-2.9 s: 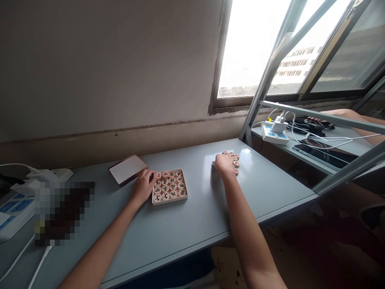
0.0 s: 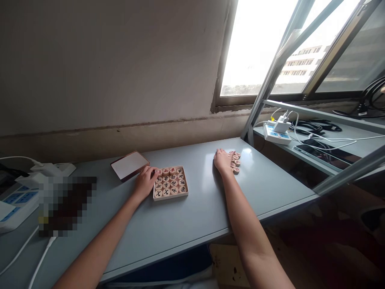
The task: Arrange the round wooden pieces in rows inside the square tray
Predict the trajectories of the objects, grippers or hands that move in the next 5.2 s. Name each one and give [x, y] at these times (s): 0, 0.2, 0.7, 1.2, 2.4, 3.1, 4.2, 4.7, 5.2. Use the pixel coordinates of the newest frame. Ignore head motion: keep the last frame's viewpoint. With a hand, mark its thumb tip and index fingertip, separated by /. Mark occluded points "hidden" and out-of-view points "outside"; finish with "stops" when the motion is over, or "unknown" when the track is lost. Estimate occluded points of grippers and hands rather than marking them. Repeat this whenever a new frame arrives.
right hand: [218, 156]/[216, 152] [208, 157]/[205, 156] [181, 167]/[178, 163] [179, 173]/[179, 169] [178, 173]/[177, 170] [217, 161]/[219, 162] [158, 181]/[157, 177] [185, 162]/[182, 158] [225, 159]/[225, 160]

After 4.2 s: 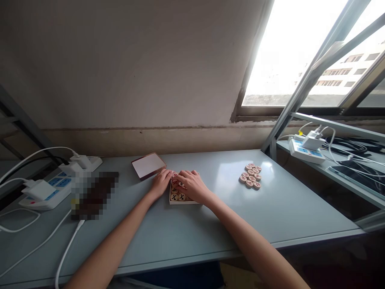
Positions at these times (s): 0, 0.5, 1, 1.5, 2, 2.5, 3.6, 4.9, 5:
round wooden chess piece: hidden hidden hidden [221, 165] [181, 178] [181, 180] stops
left hand: [171, 172]/[175, 175] [175, 178]/[176, 173] stops
right hand: [175, 184]/[173, 180] [202, 169]/[199, 165] [243, 171]/[243, 171] [223, 167]/[220, 168] [182, 182]/[177, 177] [183, 184]/[176, 179] [242, 171]/[242, 169] [190, 184]/[185, 180] [191, 184]/[186, 180]

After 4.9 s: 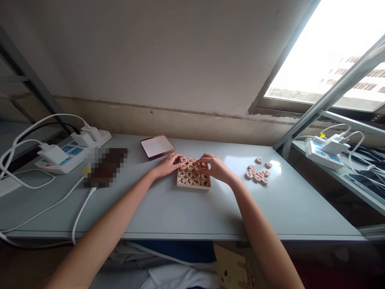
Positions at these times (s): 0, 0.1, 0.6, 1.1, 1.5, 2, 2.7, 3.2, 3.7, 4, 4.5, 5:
right hand: [199, 170]/[194, 165] [200, 170]/[195, 165] [201, 169]/[196, 162] [206, 164]/[201, 159] [243, 161]/[247, 160] [252, 161]/[254, 157] [205, 165]/[203, 162] [204, 172]/[202, 167] [206, 172]/[205, 166] [205, 172]/[204, 167] [203, 173]/[201, 162] [203, 172]/[195, 159]

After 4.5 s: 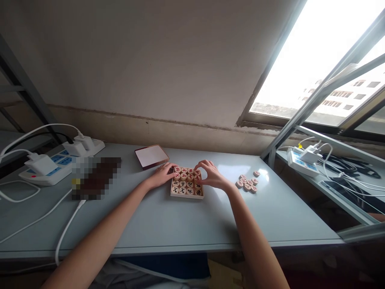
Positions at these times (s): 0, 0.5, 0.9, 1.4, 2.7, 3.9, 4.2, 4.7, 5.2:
right hand: [197, 182]/[194, 171] [196, 181]/[189, 168] [197, 179]/[191, 165] [240, 183]/[239, 182] [187, 180]/[186, 176] [189, 181]/[187, 176] [185, 180]/[181, 177] stops

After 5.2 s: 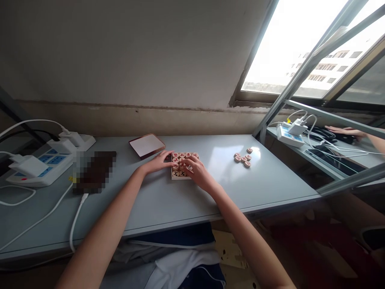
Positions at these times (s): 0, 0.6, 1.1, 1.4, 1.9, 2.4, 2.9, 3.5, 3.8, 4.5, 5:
round wooden chess piece: hidden hidden hidden hidden [225, 162] [191, 166] stops
round wooden chess piece: hidden hidden [232, 158] [232, 158] [232, 158] [232, 158] [219, 160] [199, 162] [197, 165] stops
round wooden chess piece: hidden hidden hidden hidden hidden [239, 153] [239, 153] [239, 153] [239, 153] [235, 154] [175, 172]
right hand: [183, 166]/[179, 164] [216, 156]/[213, 152] [242, 165]/[241, 163] [240, 161]/[242, 155] [224, 159]/[226, 160] [190, 168]/[192, 165] [199, 162]/[198, 159] [199, 164]/[198, 161] [197, 167]/[197, 162] [235, 159]/[232, 156] [177, 173]/[173, 168]

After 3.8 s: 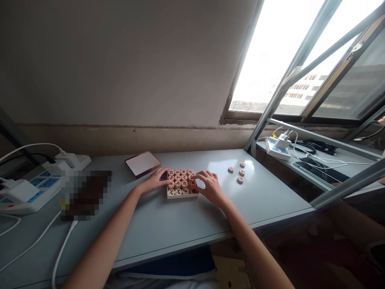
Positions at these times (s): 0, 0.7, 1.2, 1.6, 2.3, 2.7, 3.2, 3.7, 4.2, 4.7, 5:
round wooden chess piece: [231, 169] [228, 170] [170, 190] stops
round wooden chess piece: [240, 180] [240, 180] [240, 180] [240, 180] [229, 183] [223, 185] [180, 190] stops
round wooden chess piece: [242, 173] [242, 173] [242, 173] [242, 173] [242, 173] [242, 173] [242, 173] [242, 173] [242, 173] [241, 173] [215, 182]
right hand: [192, 184]/[192, 179] [228, 174]/[226, 171] [172, 191]/[168, 187] [171, 192]/[168, 192] [227, 180]/[227, 173] [223, 185]/[220, 184] [179, 191]/[174, 188] [188, 186]/[185, 185] [188, 189]/[182, 185] [238, 175]/[239, 171] [214, 183]/[213, 180]

